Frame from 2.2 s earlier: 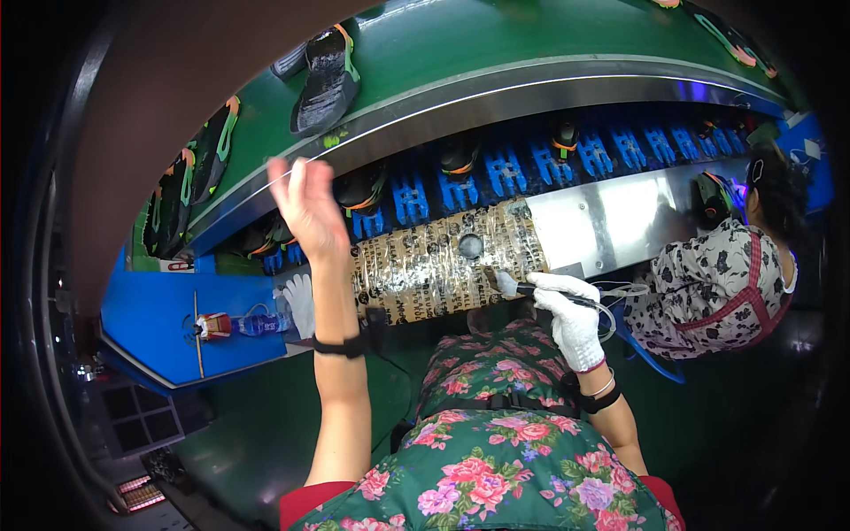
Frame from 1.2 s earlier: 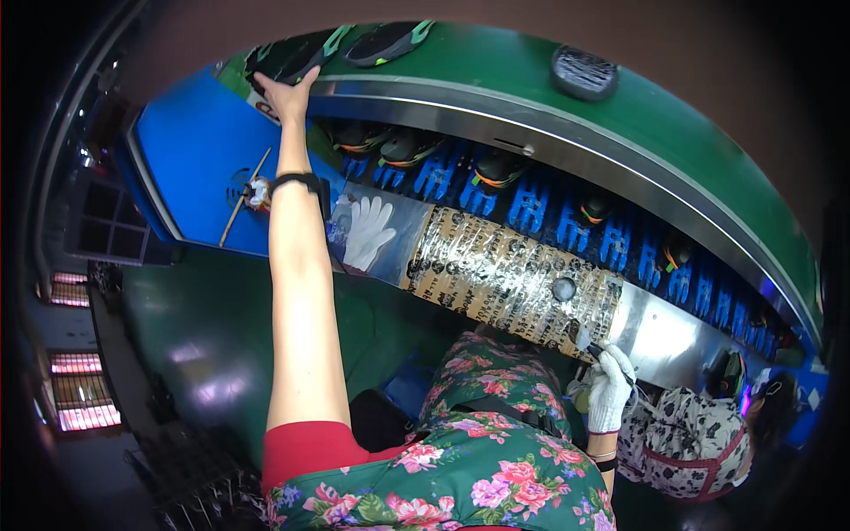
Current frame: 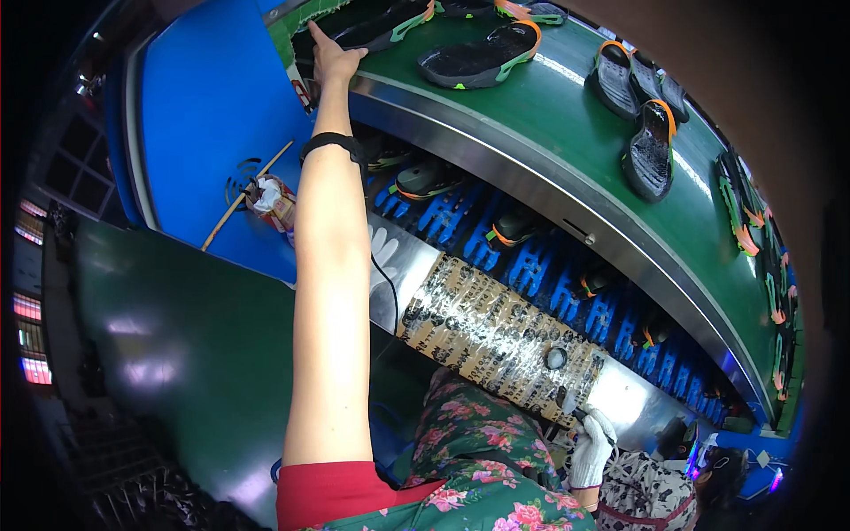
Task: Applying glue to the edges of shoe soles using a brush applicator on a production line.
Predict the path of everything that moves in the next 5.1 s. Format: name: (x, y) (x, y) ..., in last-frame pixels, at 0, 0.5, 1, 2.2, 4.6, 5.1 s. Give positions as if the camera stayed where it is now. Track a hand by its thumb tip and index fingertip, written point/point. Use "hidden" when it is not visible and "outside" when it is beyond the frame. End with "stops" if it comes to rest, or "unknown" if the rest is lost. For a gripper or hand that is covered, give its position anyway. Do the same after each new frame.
glue brush applicator with tube: (578, 413) (585, 415) (583, 412) (599, 451) (649, 429) (645, 415)
left hand: (365, 49)/(304, 22) (355, 63)/(307, 39) (448, 84)/(383, 37) (749, 278)/(753, 246) (546, 374)/(593, 394) (577, 388)/(583, 394)
right hand: (589, 422)/(593, 411) (596, 423)/(600, 411) (595, 420)/(598, 409) (600, 464)/(609, 457) (642, 448)/(659, 432) (608, 452)/(628, 436)

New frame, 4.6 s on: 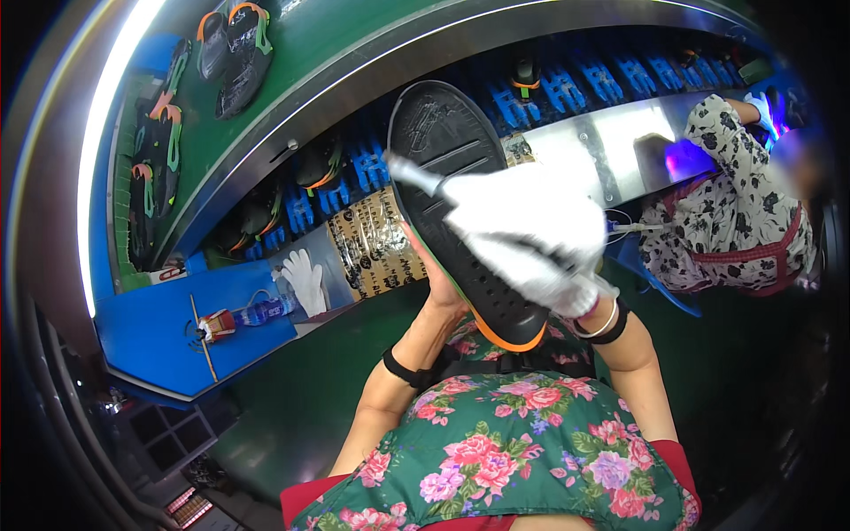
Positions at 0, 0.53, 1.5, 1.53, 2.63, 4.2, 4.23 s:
glue brush applicator with tube: (438, 186) (433, 176) (432, 214) (428, 225) (449, 241) (468, 264) (466, 267)
black sole with orange-green trim: (461, 212) (438, 201) (428, 186) (425, 187) (403, 170) (377, 154) (376, 154)
left hand: (400, 233)/(466, 195) (406, 219)/(473, 202) (391, 211)/(486, 203) (392, 209)/(486, 202) (352, 196)/(448, 166) (362, 176)/(438, 162) (363, 175)/(439, 161)
right hand: (489, 204)/(460, 171) (450, 251)/(424, 220) (455, 272)/(435, 250) (452, 281)/(430, 260) (481, 278)/(471, 261) (489, 300)/(487, 288) (491, 300)/(489, 289)

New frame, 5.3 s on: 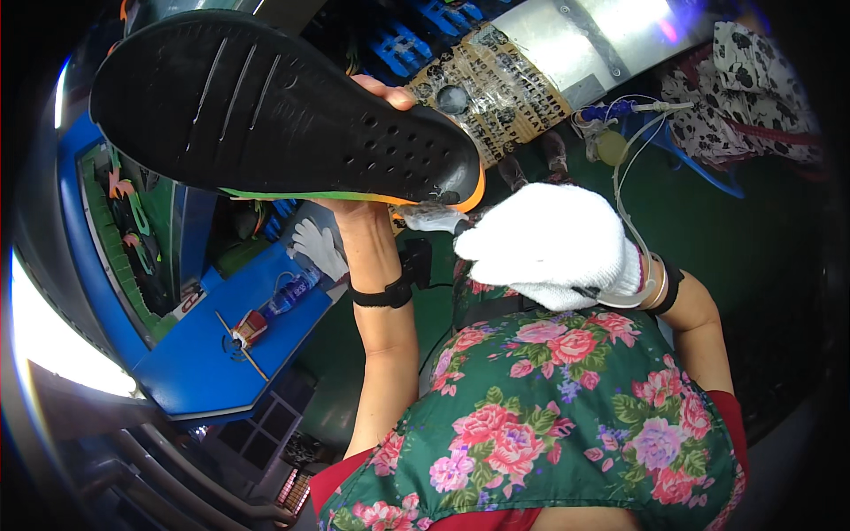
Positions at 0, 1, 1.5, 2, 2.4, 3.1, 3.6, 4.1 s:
glue brush applicator with tube: (456, 224) (467, 198) (467, 197) (464, 251) (467, 259) (461, 222) (459, 109) (476, 124)
black sole with orange-green trim: (286, 119) (293, 121) (289, 120) (349, 96) (405, 89) (464, 109) (446, 122) (442, 120)
left hand: (266, 163)/(356, 83) (283, 152)/(366, 86) (294, 136)/(357, 89) (266, 151)/(393, 73) (302, 90)/(429, 50) (392, 69)/(487, 101) (415, 122)/(455, 103) (364, 155)/(436, 114)
right hand: (502, 266)/(476, 271) (506, 249)/(495, 239) (505, 251)/(489, 241) (513, 287)/(494, 281) (526, 284)/(510, 284) (521, 253)/(499, 252) (512, 140)/(491, 121) (519, 156)/(513, 148)

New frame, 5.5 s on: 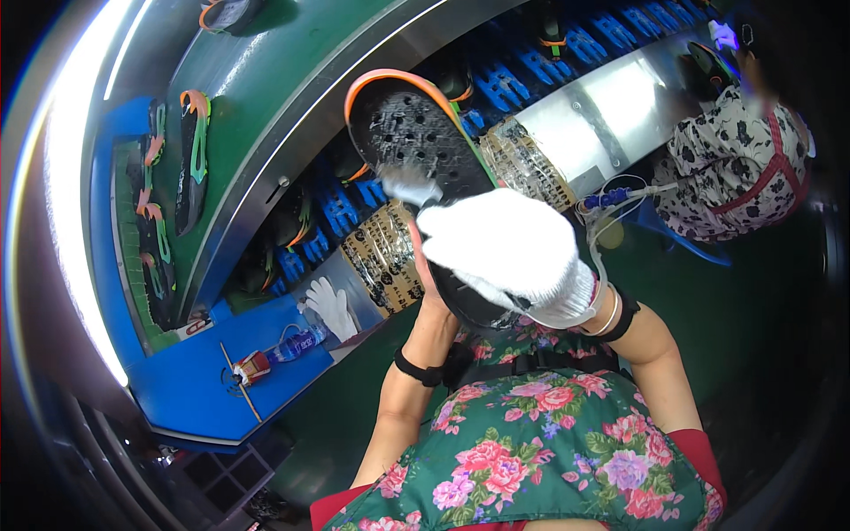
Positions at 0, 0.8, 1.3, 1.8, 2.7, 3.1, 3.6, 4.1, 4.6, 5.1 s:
glue brush applicator with tube: (433, 198) (427, 243) (436, 268) (446, 282) (453, 320) (457, 316) (456, 328) (483, 174) (473, 304) (564, 217)
black sole with orange-green trim: (436, 186) (396, 188) (384, 186) (382, 197) (411, 193) (439, 189) (460, 198) (462, 198) (399, 197) (322, 223)
left hand: (402, 222)/(467, 193) (358, 213)/(446, 154) (351, 207)/(420, 141) (337, 221)/(406, 149) (332, 210)/(443, 153) (366, 177)/(452, 168) (397, 181)/(435, 178) (403, 199)/(474, 188) (348, 219)/(448, 211) (295, 271)/(351, 241)
right hand: (467, 265)/(435, 243) (460, 281)/(446, 265) (469, 311)/(441, 302) (477, 319)/(463, 302) (488, 353)/(468, 348) (495, 349)/(471, 347) (502, 355)/(483, 356) (513, 206)/(498, 191) (521, 307)/(517, 298) (589, 216)/(586, 200)

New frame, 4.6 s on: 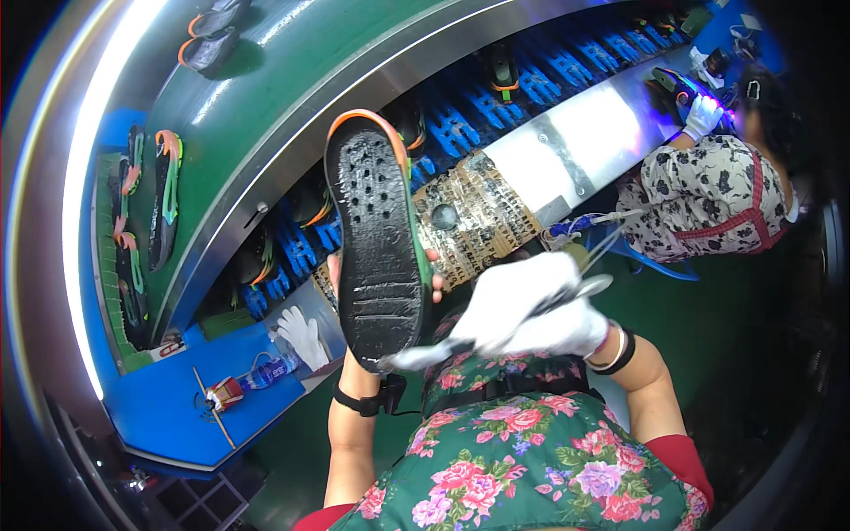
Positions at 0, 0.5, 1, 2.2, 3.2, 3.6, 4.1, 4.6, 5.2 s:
glue brush applicator with tube: (449, 349) (532, 259) (481, 279) (528, 258) (596, 226) (571, 212) (480, 241) (428, 223) (422, 198)
black sole with orange-green trim: (376, 239) (306, 266) (204, 137) stops
black sole with orange-green trim: hidden hidden hidden hidden (341, 60) (363, 139) (436, 243) (431, 257) (434, 259)
left hand: (325, 256)/(422, 251) (272, 305)/(329, 280) (193, 228)/(231, 162) (420, 46)/outside (294, 128)/(298, 135) (378, 188)/(358, 167) (411, 276)/(429, 237) (364, 265)/(416, 221) (374, 276)/(427, 231)
right hand: (493, 351)/(489, 344) (556, 258)/(554, 243) (495, 278)/(486, 265) (540, 260)/(534, 245) (606, 239)/(604, 221) (586, 235)/(582, 206) (509, 258)/(495, 227) (473, 274)/(458, 249) (442, 278)/(422, 253)

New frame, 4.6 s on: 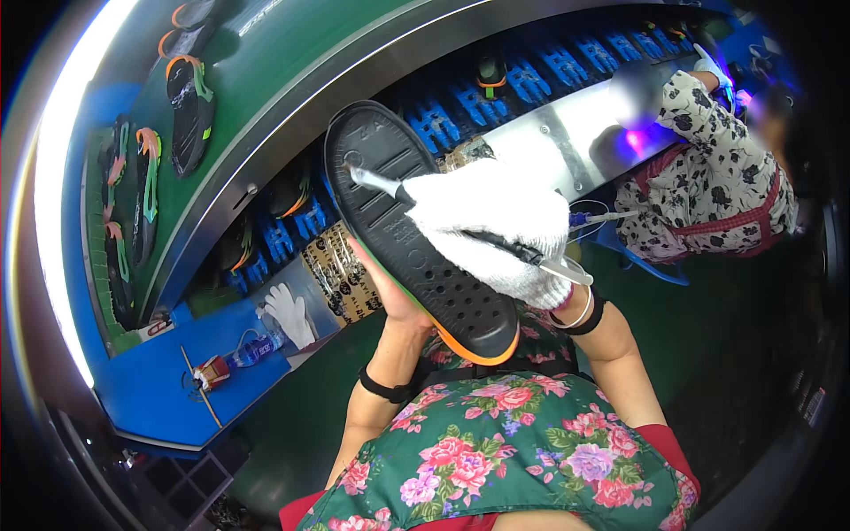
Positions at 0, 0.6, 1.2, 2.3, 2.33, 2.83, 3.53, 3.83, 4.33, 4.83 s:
glue brush applicator with tube: (401, 191) (394, 164) (370, 248) (412, 232) (410, 238) (407, 289) (433, 286) (435, 287) (456, 277) (451, 295)
black sole with orange-green trim: (414, 236) (418, 240) (388, 231) (377, 217) (378, 215) (370, 215) (365, 204) (364, 198) (366, 192) (360, 191)
left hand: (344, 244)/(399, 199) (354, 256)/(411, 210) (359, 254)/(411, 219) (346, 230)/(422, 215) (344, 229)/(425, 217) (319, 231)/(422, 213) (305, 224)/(417, 196) (307, 220)/(416, 191) (314, 204)/(413, 187) (337, 217)/(412, 198)
right hand: (451, 248)/(433, 219) (417, 251)/(392, 222) (412, 286)/(394, 266) (434, 293)/(415, 279) (431, 296)/(412, 282) (439, 321)/(421, 303) (457, 310)/(455, 298) (460, 316)/(455, 305) (479, 299)/(474, 291) (475, 328)/(474, 322)

